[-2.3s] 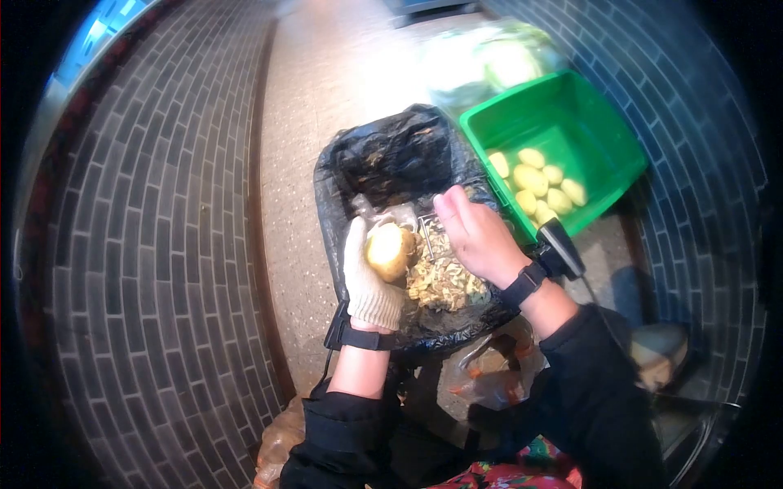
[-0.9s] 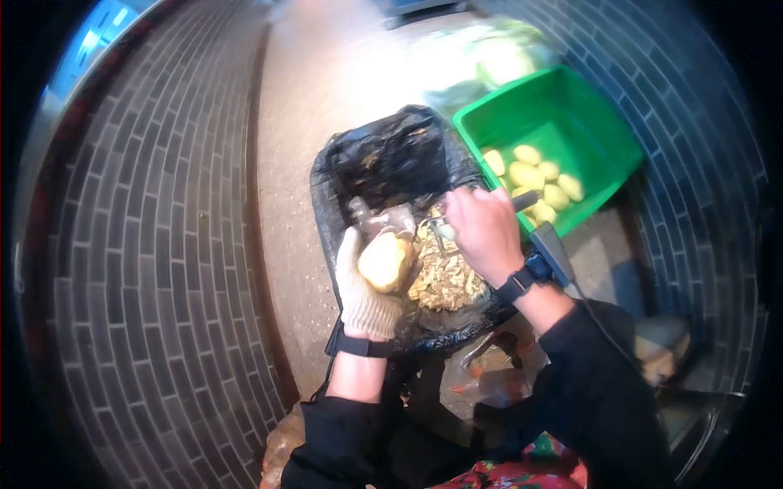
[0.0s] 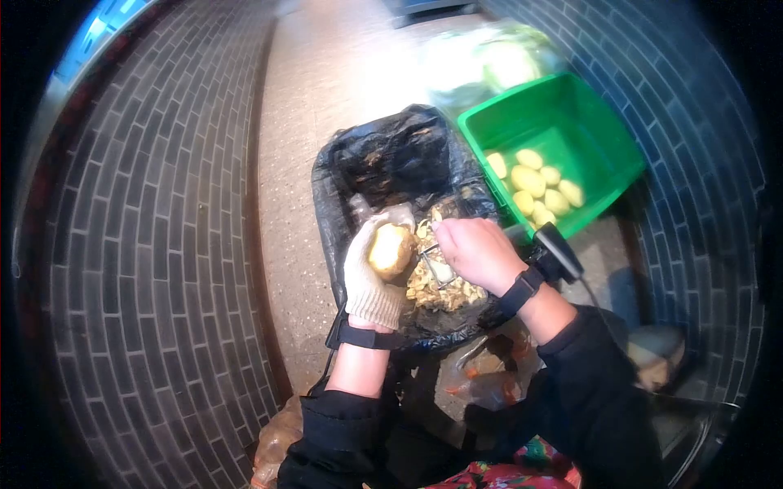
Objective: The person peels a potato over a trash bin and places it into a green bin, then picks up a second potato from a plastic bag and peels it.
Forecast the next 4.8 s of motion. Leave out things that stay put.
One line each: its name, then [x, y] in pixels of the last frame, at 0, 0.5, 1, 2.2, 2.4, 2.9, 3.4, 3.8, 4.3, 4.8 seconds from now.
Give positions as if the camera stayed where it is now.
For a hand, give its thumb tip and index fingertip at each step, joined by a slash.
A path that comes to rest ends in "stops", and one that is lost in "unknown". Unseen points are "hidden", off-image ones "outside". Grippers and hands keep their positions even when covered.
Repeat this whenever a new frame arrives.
yellow peeled potato: [390, 249] [395, 250] [403, 255] [398, 261] [402, 267] [404, 270] [406, 251] [407, 240] [412, 249] [408, 248]
metal Y-shaped peeler: [438, 262] [434, 250] [428, 251] [413, 267] [447, 223] [450, 225] [447, 225] [420, 249] [425, 247] [417, 248]
left hand: [372, 222]/[384, 219] [377, 223]/[388, 218] [380, 221]/[406, 216] [379, 234]/[399, 229] [381, 236]/[402, 231] [386, 241]/[408, 229] [384, 230]/[409, 227] [384, 229]/[393, 214] [390, 235]/[402, 228] [380, 227]/[408, 221]
right hand: [437, 229]/[452, 241] [428, 219]/[436, 230] [434, 213]/[440, 223] [414, 237]/[427, 247] [446, 199]/[457, 213] [451, 193]/[463, 213] [448, 197]/[458, 213] [429, 216]/[434, 224] [436, 211]/[444, 226] [430, 215]/[439, 230]

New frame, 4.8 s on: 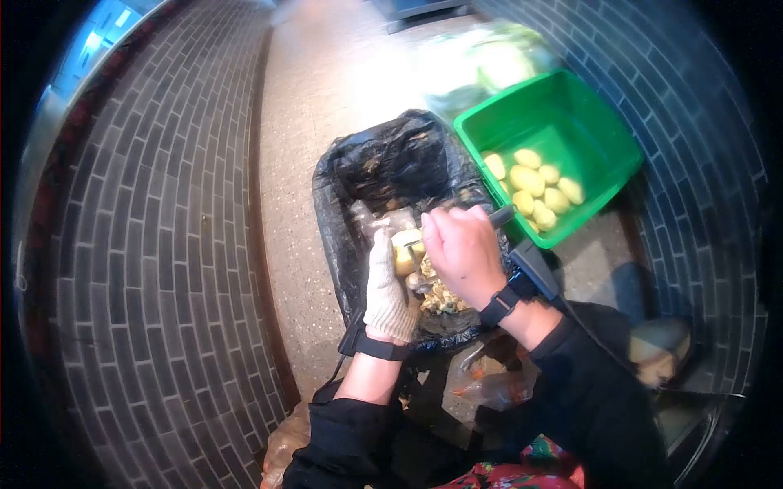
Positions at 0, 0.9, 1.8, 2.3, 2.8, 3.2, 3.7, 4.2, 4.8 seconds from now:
yellow peeled potato: [406, 252] [406, 259] [431, 275] [426, 273] [432, 272] [427, 280] [431, 285] [438, 288] [430, 286]
metal Y-shaped peeler: [415, 252] [424, 246] [448, 245] [437, 264] [435, 267] [456, 247] [461, 249] [456, 257] [437, 278]
left hand: [378, 232]/[405, 226] [386, 240]/[416, 237] [427, 272]/[436, 253] [445, 288]/[439, 251] [451, 288]/[442, 249] [445, 295]/[438, 260] [444, 299]/[444, 262] [434, 293]/[434, 235] [434, 288]/[427, 260]
right hand: [426, 220]/[435, 233] [434, 210]/[443, 225] [442, 210]/[454, 225] [437, 226]/[450, 237] [438, 228]/[450, 241] [457, 214]/[467, 223] [461, 211]/[469, 221] [455, 224]/[467, 235] [432, 250]/[446, 256]

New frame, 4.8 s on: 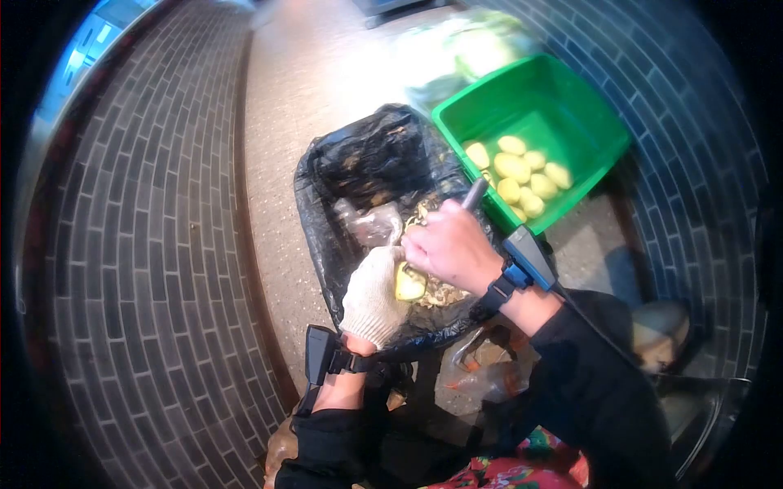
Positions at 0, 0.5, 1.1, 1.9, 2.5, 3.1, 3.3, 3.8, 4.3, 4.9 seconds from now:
yellow peeled potato: [409, 282] [407, 286] [395, 270] [395, 271] [398, 275] [380, 263] [380, 252] [402, 254] [396, 269] [391, 268]
metal Y-shaped peeler: [412, 274] [411, 282] [408, 265] [425, 244] [418, 239] [418, 246] [415, 249] [425, 240] [406, 281] [430, 239]
left hand: [413, 284]/[403, 256] [403, 283]/[400, 256] [408, 274]/[394, 244] [412, 279]/[399, 244] [412, 286]/[402, 251] [410, 273]/[391, 236] [365, 245]/[371, 221] [397, 263]/[392, 230] [411, 269]/[396, 240] [416, 286]/[393, 237]
right hand: [406, 245]/[421, 250] [398, 248]/[415, 254] [407, 232]/[422, 243] [427, 205]/[440, 218] [422, 202]/[438, 219] [421, 204]/[435, 222] [417, 207]/[433, 225] [424, 199]/[438, 217] [399, 245]/[413, 252] [427, 200]/[441, 213]

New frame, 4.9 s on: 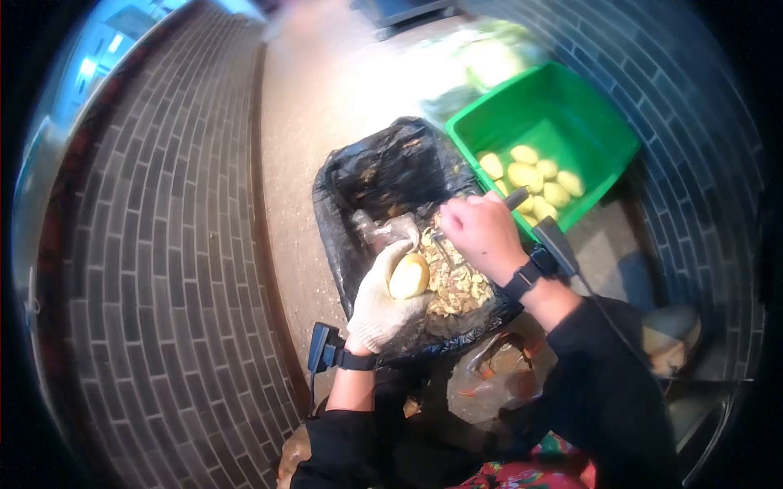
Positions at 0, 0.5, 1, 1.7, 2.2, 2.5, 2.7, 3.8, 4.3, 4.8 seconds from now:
yellow peeled potato: [409, 276] [414, 282] [412, 269] [416, 281] [420, 282] [419, 281] [421, 279] [424, 279] [406, 273] [404, 270]
metal Y-shaped peeler: [445, 248] [450, 244] [418, 264] [448, 243] [451, 247] [423, 275] [437, 258] [438, 258] [430, 252] [420, 256]
left hand: [432, 293]/[410, 246] [441, 303]/[427, 254] [432, 294]/[419, 246] [427, 298]/[425, 255] [429, 291]/[427, 257] [435, 281]/[424, 253] [430, 282]/[424, 254] [415, 277]/[408, 232] [433, 287]/[406, 241] [430, 291]/[405, 240]
right hand: [442, 211]/[456, 224] [447, 210]/[459, 220] [420, 231]/[435, 240] [442, 213]/[458, 224] [446, 213]/[461, 224] [425, 238]/[441, 250] [434, 224]/[450, 235] [438, 216]/[451, 228] [430, 215]/[445, 231] [425, 218]/[438, 236]

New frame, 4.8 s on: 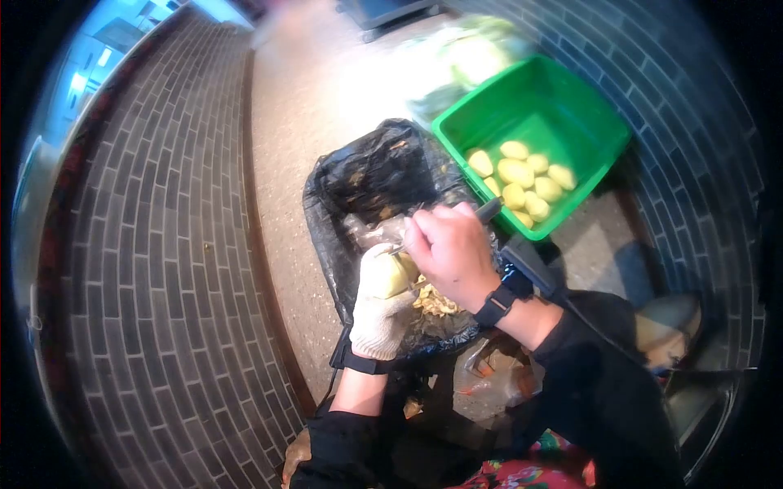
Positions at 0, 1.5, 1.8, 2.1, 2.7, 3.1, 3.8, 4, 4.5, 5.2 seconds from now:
yellow peeled potato: [389, 275] [552, 201] hidden hidden hidden hidden hidden hidden hidden hidden
metal Y-shaped peeler: [404, 260] [633, 151] [616, 156] [588, 187] [553, 182] [553, 179] [553, 186] [557, 202] [563, 219] [582, 234]
left hand: [417, 295]/[391, 244] [537, 187]/[527, 175] [622, 204]/[622, 180] unknown
right hand: [406, 222]/[422, 240] [649, 133]/[637, 144] [633, 140]/[621, 153] [602, 150]/[590, 167] [567, 155]/[558, 172] [567, 157]/[558, 170] [566, 160]/[556, 175] [566, 177]/[559, 195] [567, 190]/[561, 205] [584, 196]/[583, 208]

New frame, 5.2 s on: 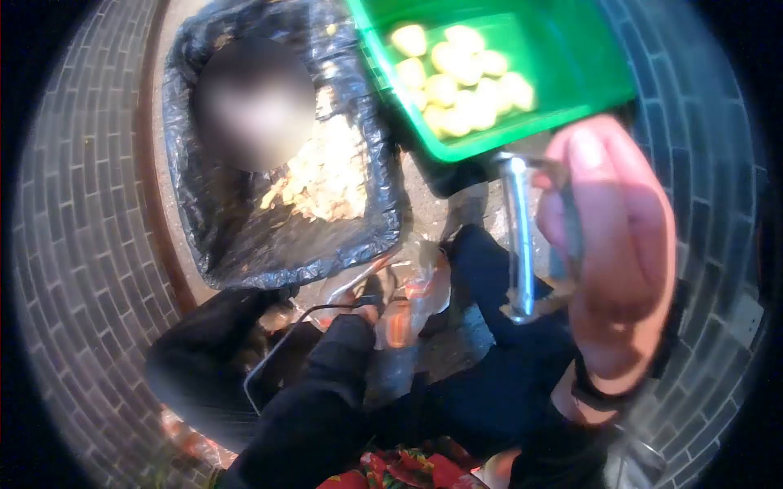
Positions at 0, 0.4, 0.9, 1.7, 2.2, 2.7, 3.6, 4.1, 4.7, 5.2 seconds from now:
metal Y-shaped peeler: [532, 232] [461, 242] [369, 227] [372, 306] [361, 317] hidden hidden hidden hidden hidden
brown unpeeled potato: hidden hidden hidden [200, 391] [78, 253] [79, 275] [72, 297] [68, 291] [75, 287] [76, 280]
translucent plastic bag with orange stripes: [398, 293] [362, 308] [363, 304] [331, 360] [311, 335] [232, 467] hidden hidden [149, 488] hidden
left hand: [399, 291]/[394, 272] [349, 326]/[340, 304] [365, 306]/[357, 280] [243, 418]/[178, 364] [109, 273]/[60, 240] [101, 294]/[65, 260] [88, 318]/[65, 284] [84, 309]/[66, 282] [89, 304]/[69, 277] [91, 293]/[70, 274]
right hand: [581, 147]/[559, 167] [520, 154]/[490, 149] [394, 152]/[391, 154] [367, 318]/[382, 288] [364, 324]/[363, 313] unknown

